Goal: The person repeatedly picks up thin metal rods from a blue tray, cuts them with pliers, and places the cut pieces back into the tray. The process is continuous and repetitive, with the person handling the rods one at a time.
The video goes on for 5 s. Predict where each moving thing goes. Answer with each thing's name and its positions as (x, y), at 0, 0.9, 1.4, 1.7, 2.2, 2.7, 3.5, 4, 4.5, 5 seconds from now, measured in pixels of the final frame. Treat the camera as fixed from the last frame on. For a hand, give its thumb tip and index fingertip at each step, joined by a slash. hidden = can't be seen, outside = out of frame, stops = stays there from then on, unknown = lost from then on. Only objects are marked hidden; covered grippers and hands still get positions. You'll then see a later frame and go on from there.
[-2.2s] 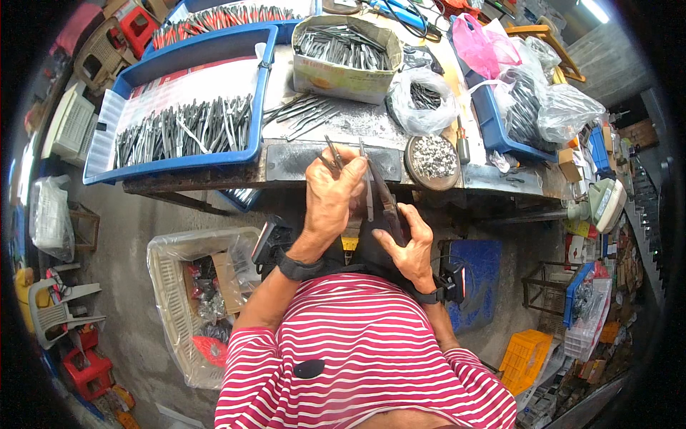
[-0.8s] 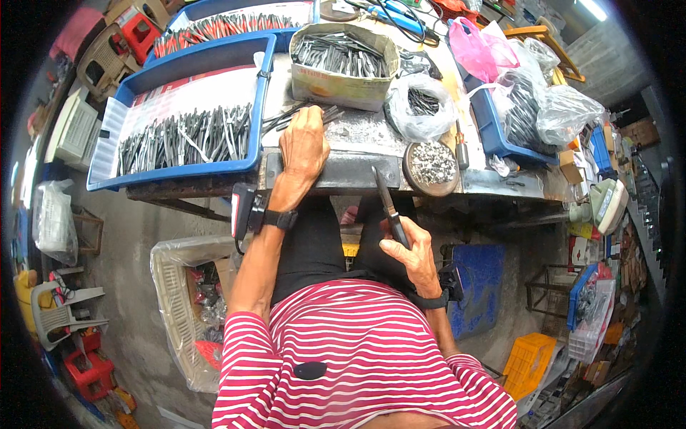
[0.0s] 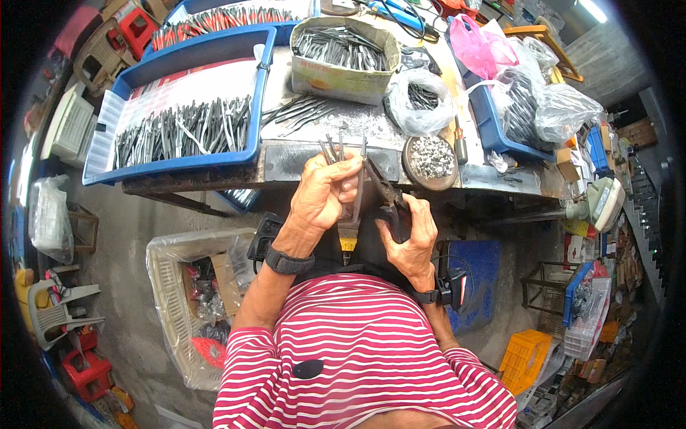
bunch of thin metal rods: (343, 167) (353, 165) (305, 106) (314, 108) (322, 113) (324, 117) (337, 170) (367, 172) (330, 149) (141, 110)
left hand: (354, 160)/(355, 157) (357, 161)/(362, 148) (305, 111)/(300, 104) (313, 116)/(310, 110) (318, 117)/(317, 113) (332, 113)/(332, 109) (355, 158)/(355, 158) (372, 166)/(367, 158) (349, 136)/(347, 138) (153, 91)/(150, 97)
right hand: (382, 220)/(403, 195) (393, 232)/(377, 224) (377, 234)/(377, 224) (375, 236)/(376, 226) (373, 237)/(374, 225) (375, 228)/(385, 207) (383, 219)/(404, 194) (383, 242)/(383, 221) (406, 229)/(391, 219) (393, 235)/(386, 225)

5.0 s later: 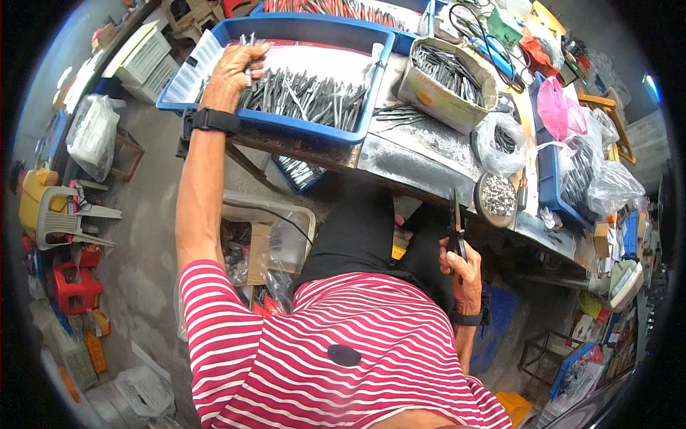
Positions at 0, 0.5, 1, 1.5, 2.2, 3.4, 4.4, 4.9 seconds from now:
bunch of thin metal rods: (248, 59) (226, 87) hidden hidden hidden hidden hidden hidden
bunch of thin metal rods: (400, 115) (400, 115) (400, 115) (408, 119) (424, 139) (446, 194) (429, 150) (422, 133)
left hand: (265, 46)/(260, 51) (231, 79)/(228, 78) (389, 110)/(403, 97) (394, 125)/(402, 109) (413, 129)/(420, 120) (443, 174)/(449, 177) (442, 164)/(449, 160) (416, 129)/(415, 127)
right hand: (450, 253)/(443, 244) (448, 253)/(441, 250) (440, 256)/(436, 247) (436, 255)/(434, 248) (437, 251)/(436, 240) (447, 237)/(474, 221) (455, 253)/(441, 240) (442, 246)/(438, 238)

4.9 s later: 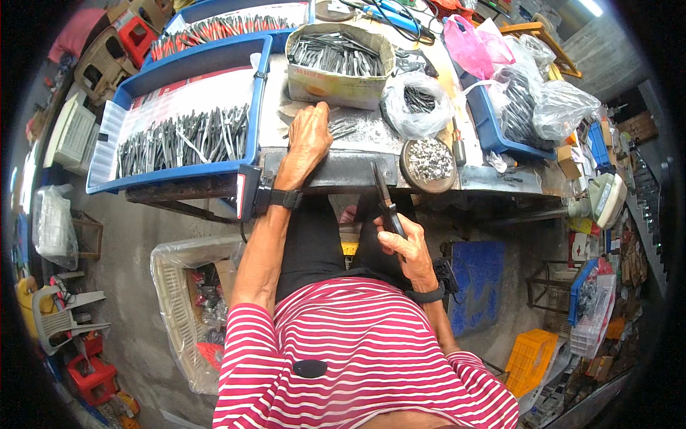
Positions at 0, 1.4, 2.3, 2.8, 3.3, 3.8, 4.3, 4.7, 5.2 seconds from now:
bunch of thin metal rods: (330, 124) (351, 174) (332, 124) (330, 123) (328, 120) (347, 165) (346, 170) (376, 179) (333, 112)
left hand: (323, 123)/(322, 120) (363, 162)/(361, 159) (327, 124)/(332, 119) (321, 129)/(322, 114) (336, 124)/(335, 118) (358, 155)/(360, 155) (355, 158)/(355, 157) (363, 177)/(377, 158) (332, 118)/(329, 111)
right hand: (382, 234)/(378, 225) (375, 226)/(394, 202) (392, 227)/(381, 221) (376, 233)/(377, 225) (373, 228)/(386, 207) (381, 220)/(403, 194) (375, 224)/(396, 201) (391, 242)/(383, 233) (397, 226)/(385, 221)

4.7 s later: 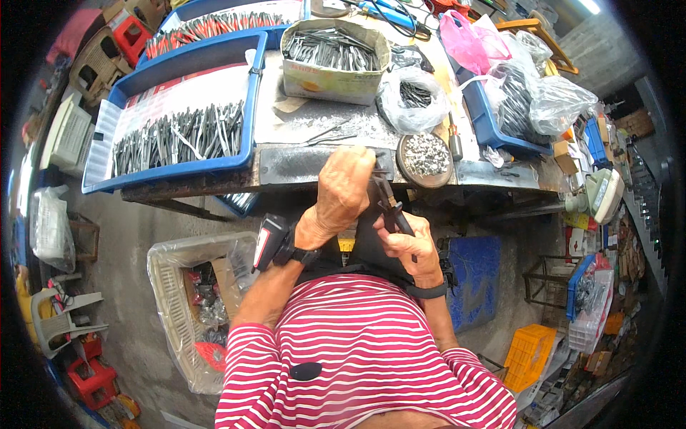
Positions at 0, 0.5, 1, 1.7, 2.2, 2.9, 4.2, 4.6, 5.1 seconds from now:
black-handled long-nose pliers: (392, 206) (396, 199) (384, 201) (383, 197) (386, 195) (382, 201) (388, 202) (391, 196) (393, 189)
bunch of thin metal rods: (372, 174) (328, 107) (336, 115) (324, 105) (338, 163) (346, 164) (338, 123) (339, 115) (331, 129)
left hand: (359, 172)/(373, 152) (327, 114)/(324, 106) (326, 124)/(327, 113) (319, 115)/(321, 103) (353, 150)/(354, 146) (362, 161)/(357, 157) (338, 135)/(336, 113) (330, 124)/(331, 112) (350, 132)/(353, 128)
right hand: (388, 237)/(380, 229) (394, 221)/(381, 216) (376, 231)/(375, 219) (372, 227)/(378, 210) (373, 221)/(397, 195) (367, 228)/(384, 204) (382, 230)/(377, 223) (380, 226)/(380, 214) (376, 216)/(397, 193)

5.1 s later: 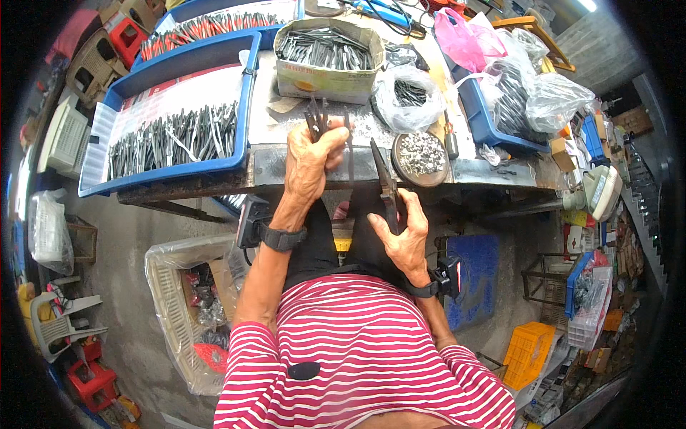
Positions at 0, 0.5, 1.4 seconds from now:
black-handled long-nose pliers: (388, 189) (383, 192) (397, 208)
bunch of thin metal rods: (325, 129) (332, 157) (380, 187)
left hand: (345, 132)/(347, 127) (350, 150)/(349, 146) (367, 183)/(377, 157)
right hand: (371, 216)/(393, 192) (375, 212)/(398, 188) (400, 236)/(382, 226)

